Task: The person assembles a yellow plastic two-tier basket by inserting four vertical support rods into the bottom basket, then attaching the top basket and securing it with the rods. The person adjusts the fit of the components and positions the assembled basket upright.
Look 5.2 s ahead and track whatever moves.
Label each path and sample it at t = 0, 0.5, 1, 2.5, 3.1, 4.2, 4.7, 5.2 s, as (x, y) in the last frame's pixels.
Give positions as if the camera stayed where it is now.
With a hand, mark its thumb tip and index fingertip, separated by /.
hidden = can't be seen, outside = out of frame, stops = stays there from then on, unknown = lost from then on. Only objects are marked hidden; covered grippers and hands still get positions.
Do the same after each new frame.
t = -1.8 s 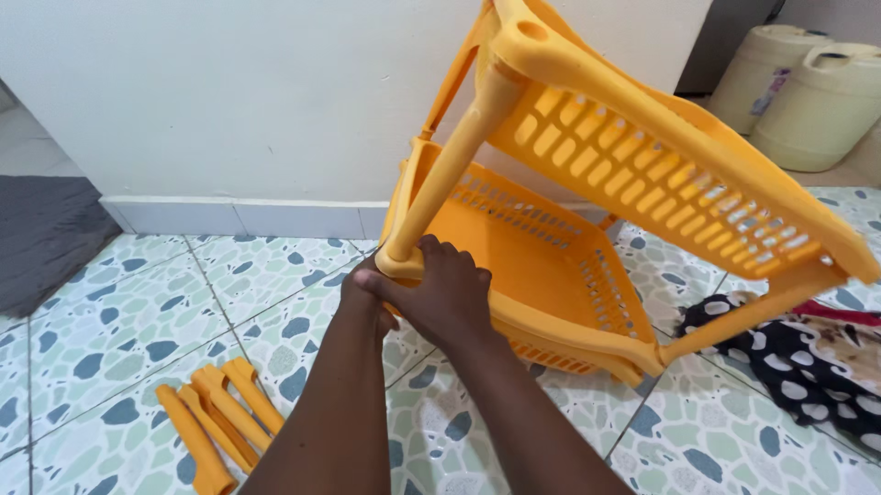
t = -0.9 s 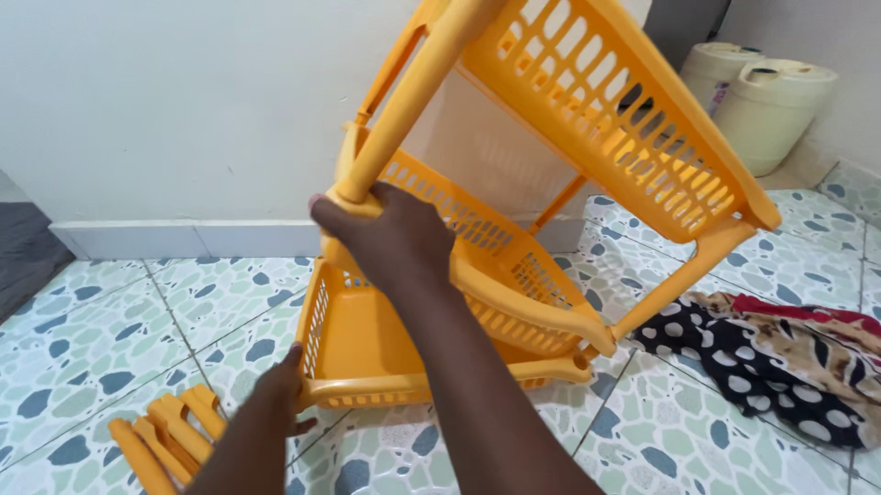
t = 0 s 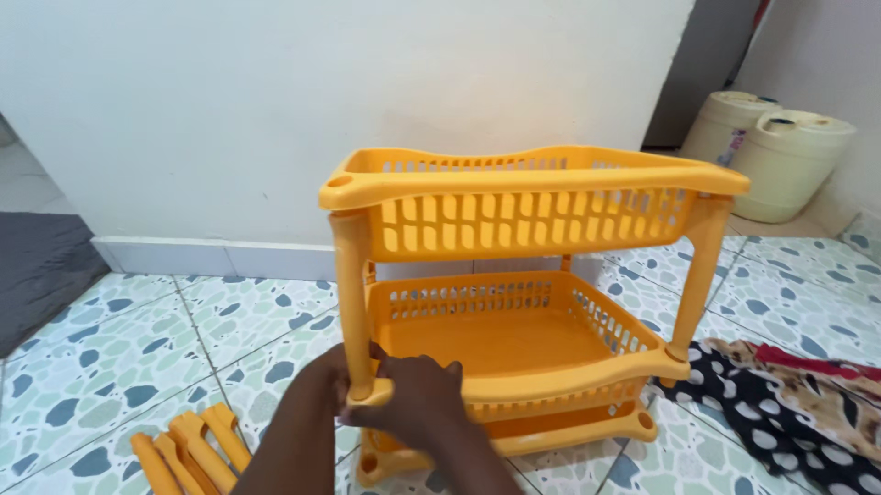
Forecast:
yellow two-tier basket rack: (523, 286) (536, 279) (574, 230) (561, 298) (538, 304) (550, 269) (575, 270) (592, 268)
single yellow plastic basket tray: (496, 412) (491, 410) (496, 390) (107, 367) (183, 341) stops
left hand: (370, 331)/(380, 350) (396, 348)/(413, 342) (390, 280)/(408, 304) (123, 482)/outside (217, 384)/(123, 387) (369, 290)/(391, 308) (438, 259)/(416, 305) (456, 239)/(425, 270)
right hand: (344, 427)/(367, 387) (508, 421)/(489, 382) (521, 364)/(511, 335) (515, 403)/(511, 372) (482, 429)/(476, 403) (457, 369)/(463, 353) (429, 198)/(421, 209) (469, 159)/(439, 175)

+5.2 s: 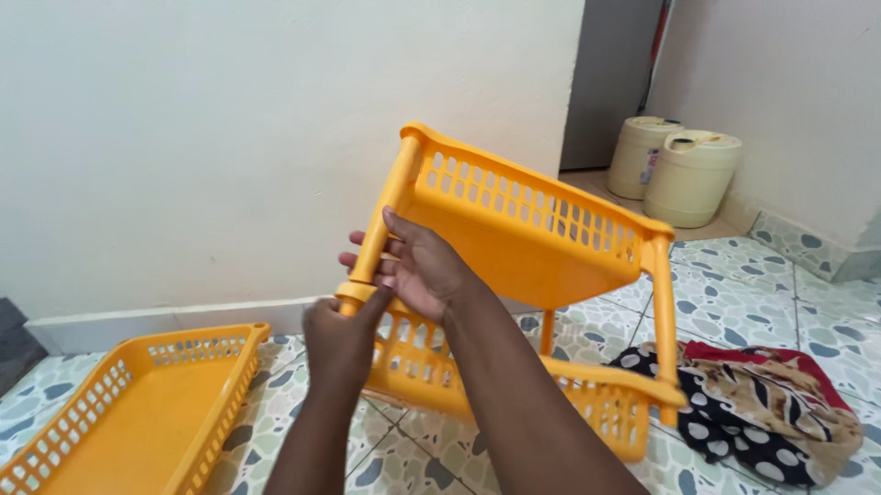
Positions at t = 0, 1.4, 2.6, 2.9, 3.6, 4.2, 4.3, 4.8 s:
yellow two-tier basket rack: (516, 296) (449, 285) (429, 298) (469, 303) (456, 312) (430, 305) (428, 305) (454, 315)
left hand: (390, 283)/(366, 313) (421, 263)/(377, 247) (376, 184)/(352, 186) (465, 278)/(400, 191) (441, 291)/(427, 256) (392, 289)/(389, 253) (392, 288)/(382, 245) (383, 237)/(370, 231)
right hand: (393, 208)/(372, 222) (421, 127)/(420, 155) (425, 147)/(428, 173) (498, 138)/(496, 163) (501, 195)/(501, 229) (431, 272)/(475, 303) (424, 262)/(457, 253) (426, 289)/(444, 268)

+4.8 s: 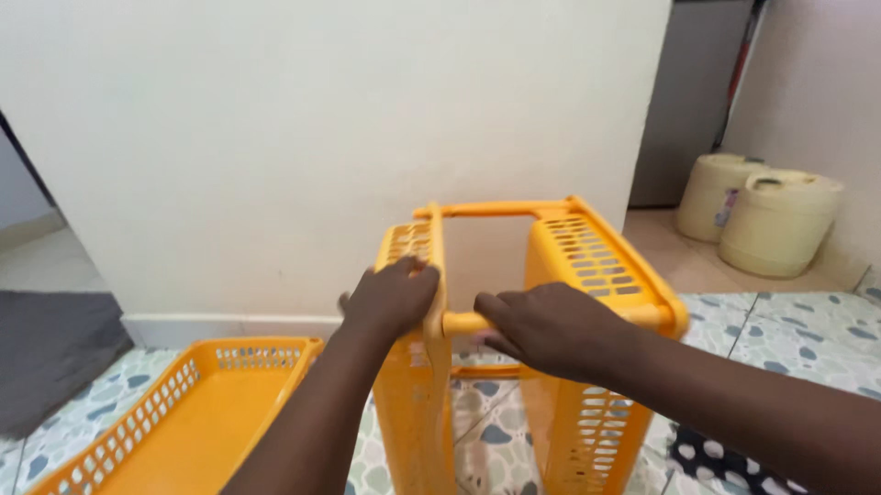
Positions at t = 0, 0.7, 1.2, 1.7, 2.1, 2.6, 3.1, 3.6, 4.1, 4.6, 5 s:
yellow two-tier basket rack: (502, 364) (516, 371) (506, 376) (501, 361) (499, 352) (488, 348) (496, 368) (494, 365) (506, 372) (513, 386) (514, 386)
left hand: (434, 275)/(420, 266) (444, 260)/(428, 256) (423, 279)/(415, 271) (412, 298)/(418, 288) (424, 295)/(416, 294) (413, 283)/(408, 282) (411, 284)/(403, 278) (418, 293)/(407, 298) (410, 293)/(414, 278) (410, 289)/(416, 280) (418, 297)/(422, 289)
right hand: (477, 337)/(496, 315) (442, 322)/(478, 322) (485, 352)/(494, 322) (469, 362)/(495, 330) (479, 339)/(496, 329) (470, 342)/(480, 322) (450, 357)/(463, 312) (446, 348)/(480, 323) (432, 351)/(485, 367) (425, 360)/(465, 368) (420, 362)/(454, 365)

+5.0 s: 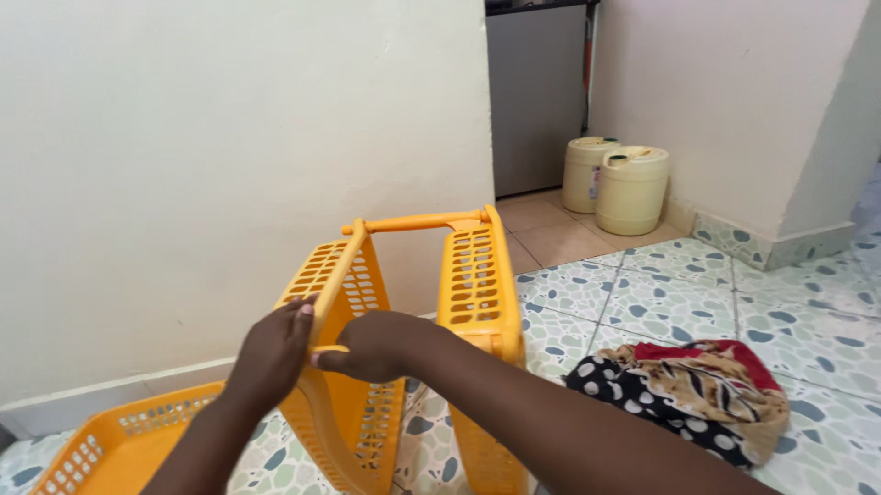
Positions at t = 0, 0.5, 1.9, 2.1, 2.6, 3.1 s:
yellow two-tier basket rack: (406, 364) (427, 353) (332, 399) (334, 403) (287, 392) (324, 367)
left hand: (309, 307)/(317, 299) (311, 319)/(301, 327) (377, 276)/(381, 259) (384, 275)/(384, 259) (392, 269)/(377, 272) (392, 309)/(380, 310)
right hand: (314, 361)/(353, 359) (385, 266)/(396, 260) (407, 283)/(409, 301) (409, 281)/(414, 308) (394, 280)/(383, 303) (325, 341)/(334, 361)

